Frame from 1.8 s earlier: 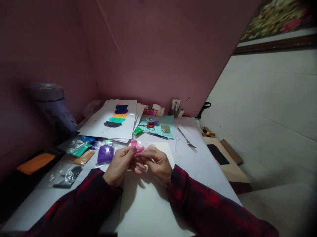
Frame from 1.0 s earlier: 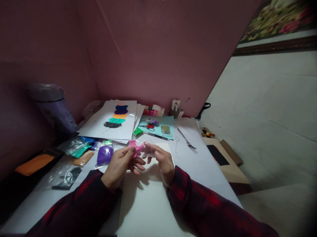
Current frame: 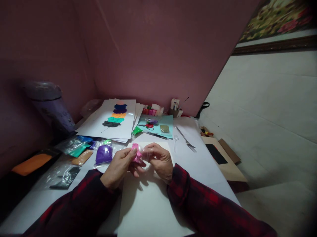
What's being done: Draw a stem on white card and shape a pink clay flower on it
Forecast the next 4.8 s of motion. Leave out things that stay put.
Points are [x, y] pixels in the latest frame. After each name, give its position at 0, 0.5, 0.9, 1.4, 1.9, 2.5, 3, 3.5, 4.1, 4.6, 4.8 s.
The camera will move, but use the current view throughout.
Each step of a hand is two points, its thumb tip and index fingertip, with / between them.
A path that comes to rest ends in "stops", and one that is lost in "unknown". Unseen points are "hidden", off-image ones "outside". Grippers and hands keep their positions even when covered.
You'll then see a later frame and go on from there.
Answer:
pink clay in clear plastic bag: [137, 154] [138, 155] [138, 154] [137, 156] [136, 156] [137, 159] stops
right hand: [145, 156]/[142, 154] [142, 157]/[139, 153] [143, 155]/[140, 153] [141, 157]/[140, 155] [141, 157]/[140, 154] [140, 160]/[138, 158] [143, 159]/[139, 157] [142, 158]/[140, 161] [140, 159]/[139, 152] [139, 161]/[138, 154] [140, 163]/[138, 155]

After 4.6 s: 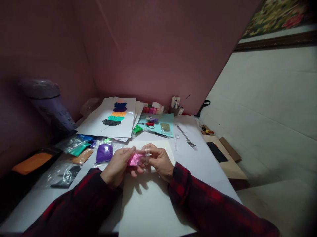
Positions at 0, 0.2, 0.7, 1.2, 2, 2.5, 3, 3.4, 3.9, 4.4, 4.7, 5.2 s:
pink clay in clear plastic bag: [136, 159] [137, 159] [137, 160] [138, 156] [138, 156] [138, 155] [134, 151] [134, 153] [128, 147] [129, 148] [128, 148] [132, 149]
small piece of pink clay: hidden hidden hidden hidden hidden hidden hidden [145, 155] [150, 146] [154, 142] [152, 146] [150, 153]
left hand: [142, 147]/[144, 156] [143, 148]/[145, 156] [144, 148]/[144, 158] [140, 146]/[138, 153] [141, 146]/[138, 155] [145, 152]/[140, 154] [145, 149]/[140, 151] [147, 154]/[138, 153] [140, 149]/[135, 146] [140, 145]/[136, 147] [139, 145]/[135, 146] [142, 148]/[138, 149]
right hand: [140, 159]/[138, 153] [140, 161]/[138, 154] [141, 158]/[141, 158] [139, 158]/[139, 156] [141, 156]/[141, 158] [144, 156]/[144, 158] [143, 152]/[144, 155] [144, 156]/[143, 158] [148, 145]/[148, 149] [152, 143]/[153, 143] [149, 149]/[148, 145] [143, 155]/[145, 157]

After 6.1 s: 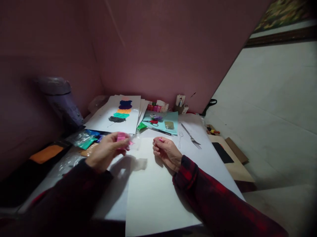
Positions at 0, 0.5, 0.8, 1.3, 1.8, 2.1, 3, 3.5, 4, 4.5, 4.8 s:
pink clay in clear plastic bag: [124, 138] [111, 137] [104, 136] stops
small piece of pink clay: [160, 140] [160, 141] [158, 142] [151, 140] [149, 139] [152, 140] [154, 141] [152, 141] stops
left hand: [134, 141]/[129, 138] [119, 132]/[118, 126] [155, 142]/[162, 139] [150, 139]/[151, 140] [149, 137]/[149, 137] [151, 142]/[152, 140] [157, 141]/[154, 142] [155, 138]/[153, 142] [154, 138]/[150, 144] stops
right hand: [154, 141]/[156, 141] [154, 141]/[151, 141] [155, 141]/[153, 147] [157, 138]/[151, 140] [157, 139]/[150, 138] [160, 134]/[152, 135] [154, 139]/[148, 138] [155, 136]/[146, 146] [155, 137]/[148, 144] [154, 145]/[151, 139] [155, 144]/[150, 141]

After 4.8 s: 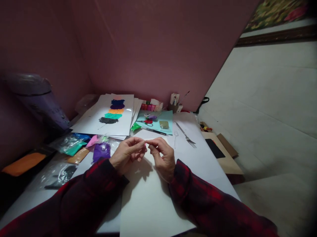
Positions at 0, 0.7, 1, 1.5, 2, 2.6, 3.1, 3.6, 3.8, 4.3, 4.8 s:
small piece of pink clay: [145, 143] [144, 144] [143, 143] [151, 144] [151, 143] [153, 143] [153, 142] [149, 146] [148, 145] [142, 141] [143, 145]
left hand: [148, 142]/[145, 145] [146, 144]/[143, 140] [146, 142]/[146, 139] [142, 143]/[142, 137] [143, 145]/[144, 138] [146, 143]/[144, 137] [150, 147]/[148, 142] [150, 147]/[151, 150] [150, 145]/[148, 150] [147, 144]/[146, 140] [145, 144]/[146, 143]
right hand: [150, 147]/[144, 144] [151, 146]/[148, 145] [148, 150]/[146, 146] [151, 146]/[150, 145] [152, 145]/[152, 144] [153, 145]/[151, 145] [153, 145]/[151, 147] [152, 148]/[148, 145] [156, 144]/[149, 138] [157, 140]/[152, 139] [157, 140]/[153, 138]

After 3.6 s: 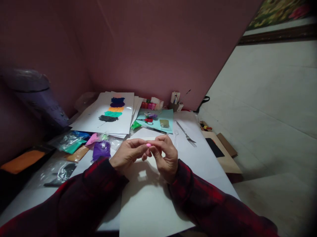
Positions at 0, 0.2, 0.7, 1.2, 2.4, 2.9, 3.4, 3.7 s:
small piece of pink clay: [149, 145] [148, 144] [142, 140] [143, 143] [139, 137] [138, 141] [135, 147] [140, 148]
left hand: [150, 146]/[151, 149] [150, 144]/[148, 149] [147, 142]/[146, 138] [145, 142]/[146, 142] [145, 132]/[141, 134] [104, 72]/[105, 73] [137, 148]/[140, 138] [142, 141]/[141, 151]
right hand: [153, 147]/[148, 144] [156, 143]/[149, 137] [157, 139]/[152, 138] [158, 138]/[153, 136] [143, 153]/[138, 153] unknown

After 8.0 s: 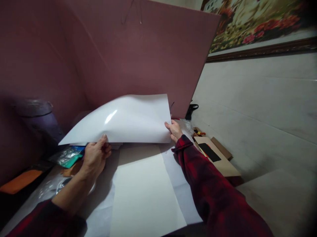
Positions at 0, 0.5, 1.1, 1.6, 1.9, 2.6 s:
small piece of pink clay: hidden hidden hidden hidden [129, 146] [135, 152]
left hand: [111, 135]/[105, 144] [112, 140]/[104, 138] [119, 141]/[116, 141] [137, 145]/[137, 144] [135, 146]/[132, 145] [137, 150]/[137, 155]

